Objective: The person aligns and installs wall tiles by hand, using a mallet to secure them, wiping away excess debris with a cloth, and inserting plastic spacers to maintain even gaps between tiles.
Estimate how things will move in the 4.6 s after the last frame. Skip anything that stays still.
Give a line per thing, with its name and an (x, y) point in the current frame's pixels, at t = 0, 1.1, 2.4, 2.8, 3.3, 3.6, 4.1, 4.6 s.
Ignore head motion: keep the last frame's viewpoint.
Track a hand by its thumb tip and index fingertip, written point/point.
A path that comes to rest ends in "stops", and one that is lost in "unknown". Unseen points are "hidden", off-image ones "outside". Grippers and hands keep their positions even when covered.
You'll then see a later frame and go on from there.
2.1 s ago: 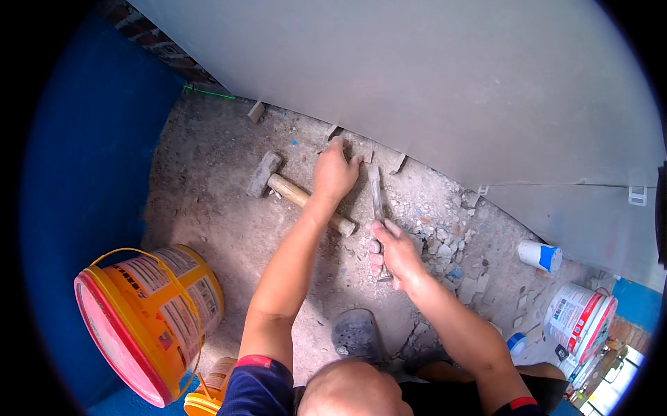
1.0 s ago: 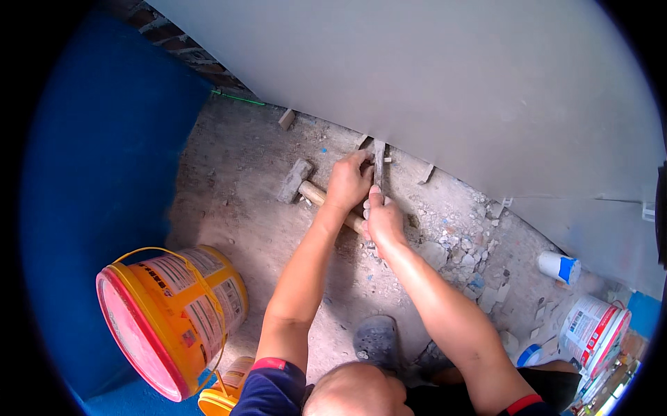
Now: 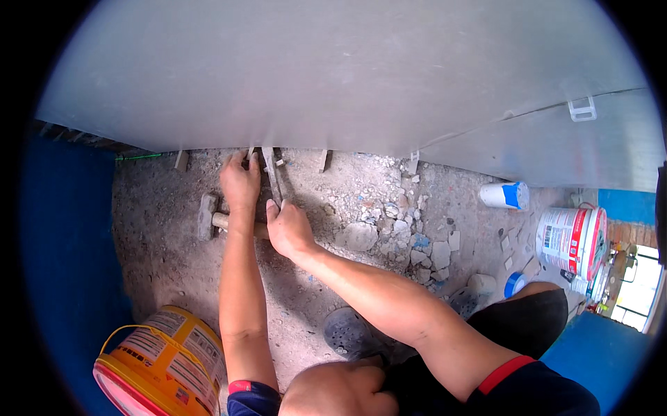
steel chisel: (276, 190) (267, 180) (281, 174) (277, 192) (282, 192) (285, 191) (283, 187) (324, 247)
left hand: (253, 156)/(246, 152) (328, 181)/(305, 180) (345, 168)/(326, 171) (174, 165)/(165, 170) (187, 158)/(186, 161) (189, 157)/(187, 161) (189, 162)/(178, 160) (348, 175)/(350, 169)
right hand: (270, 201)/(278, 215) (261, 221)/(265, 204) (272, 212)/(274, 201) (270, 204)/(277, 214) (275, 203)/(282, 213) (278, 202)/(285, 213) (272, 199)/(284, 213) (336, 253)/(347, 257)

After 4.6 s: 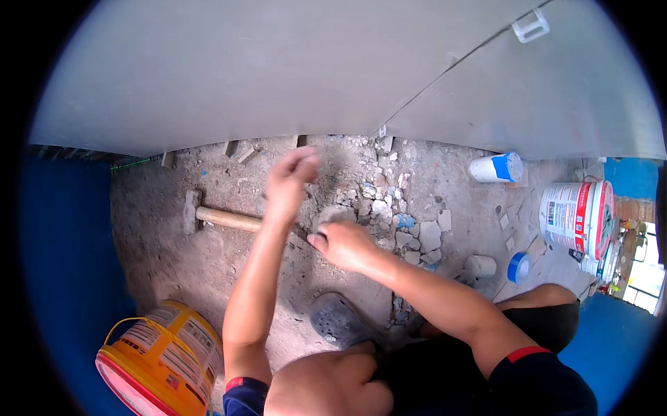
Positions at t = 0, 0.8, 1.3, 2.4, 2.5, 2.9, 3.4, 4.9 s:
steel chisel: (300, 234) (290, 227) (294, 227) hidden hidden hidden hidden (279, 255)
left hand: (314, 159)/(316, 153) (361, 140)/(363, 135) (357, 141)/(360, 139) (370, 129)/(374, 125) (369, 128)/(374, 125) (366, 128)/(373, 125) (357, 114)/(363, 114) (249, 210)/(252, 224)
right hand: (312, 239)/(325, 243) (346, 248)/(355, 249) (345, 257)/(356, 256) (363, 191)/(367, 192) (364, 191)/(368, 191) (372, 192)/(374, 191) (392, 251)/(385, 252) unknown

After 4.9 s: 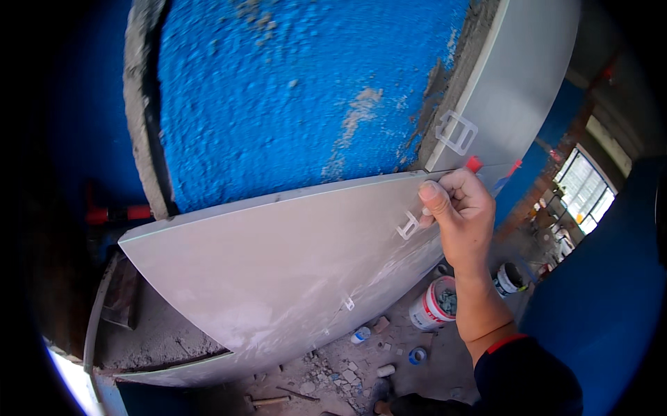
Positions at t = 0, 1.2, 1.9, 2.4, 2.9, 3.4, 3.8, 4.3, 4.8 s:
steel chisel: (298, 394) (295, 391) (306, 376) stops
left hand: (287, 387)/(288, 390) (265, 377)/(260, 374) (295, 369)/(293, 366) (293, 369)/(290, 365) (281, 367)/(278, 369) stops
right hand: (424, 188)/(435, 195) (309, 402)/(307, 393) (316, 386)/(317, 382) (306, 381)/(308, 382) stops

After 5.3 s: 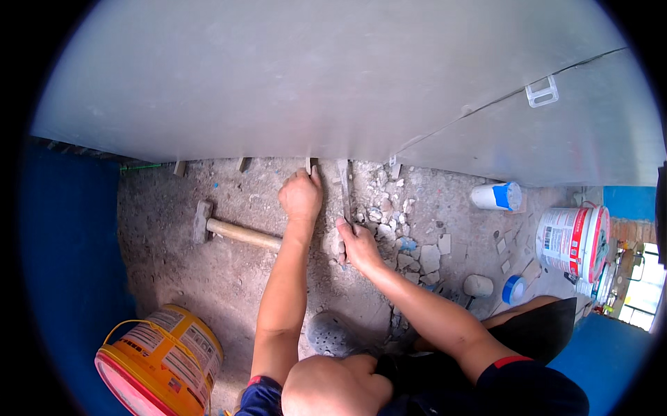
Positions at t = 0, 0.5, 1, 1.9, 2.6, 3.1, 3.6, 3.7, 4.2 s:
left hand: (312, 170)/(304, 180) (310, 188)/(299, 199) (307, 206)/(298, 213) (307, 210)/(301, 214) (307, 212)/(301, 214) (301, 216)/(295, 217) (302, 216)/(296, 218) (303, 215)/(297, 217) (308, 208)/(304, 210)
right hand: (339, 220)/(340, 241) (383, 176)/(378, 172) (378, 165)/(377, 161) (369, 174)/(364, 172) (384, 177)/(393, 178) (386, 179)/(398, 176) (389, 174)/(397, 179) (389, 173)/(397, 180) (371, 197)/(373, 205)

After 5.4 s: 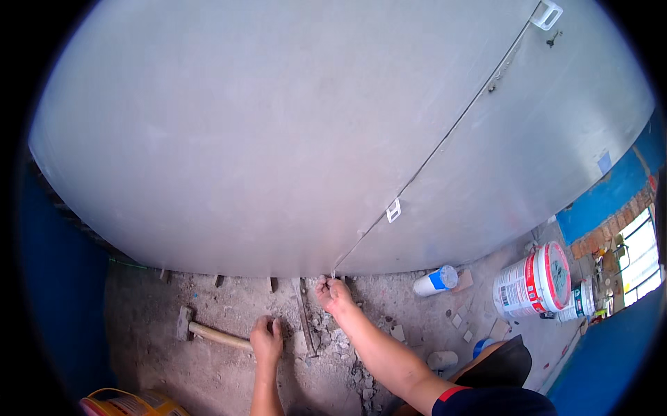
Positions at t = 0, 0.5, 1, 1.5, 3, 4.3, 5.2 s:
left hand: (277, 323)/(274, 324) (275, 323)/(272, 324) (277, 320)/(273, 321) (193, 207)/(180, 181) unknown
right hand: (324, 280)/(324, 275) (323, 280)/(323, 275) (323, 280)/(323, 276) (360, 274)/(358, 276) unknown

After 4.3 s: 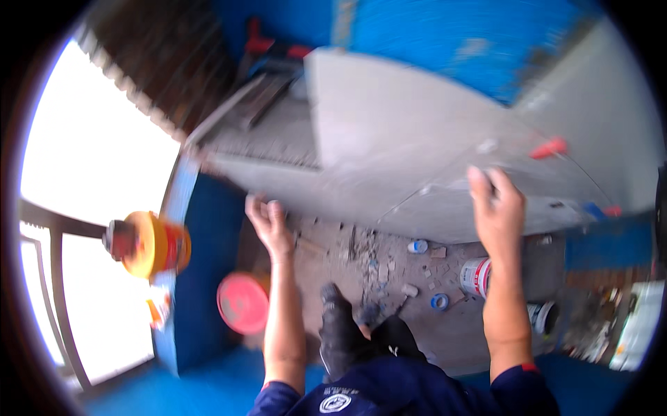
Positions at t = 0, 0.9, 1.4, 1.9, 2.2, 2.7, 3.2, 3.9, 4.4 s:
steel chisel: hidden hidden (339, 259) (308, 235) (304, 232) stops
left hand: (273, 211)/(254, 199) (290, 225)/(286, 224) (303, 239)/(295, 234) (304, 233)/(297, 225) (301, 231)/(296, 226) (292, 220)/(288, 219) stops
right hand: (471, 172)/(476, 186) (356, 249)/(364, 247) (340, 267)/(345, 268) (308, 240)/(309, 243) (304, 235)/(304, 237) (307, 238)/(310, 242) stops

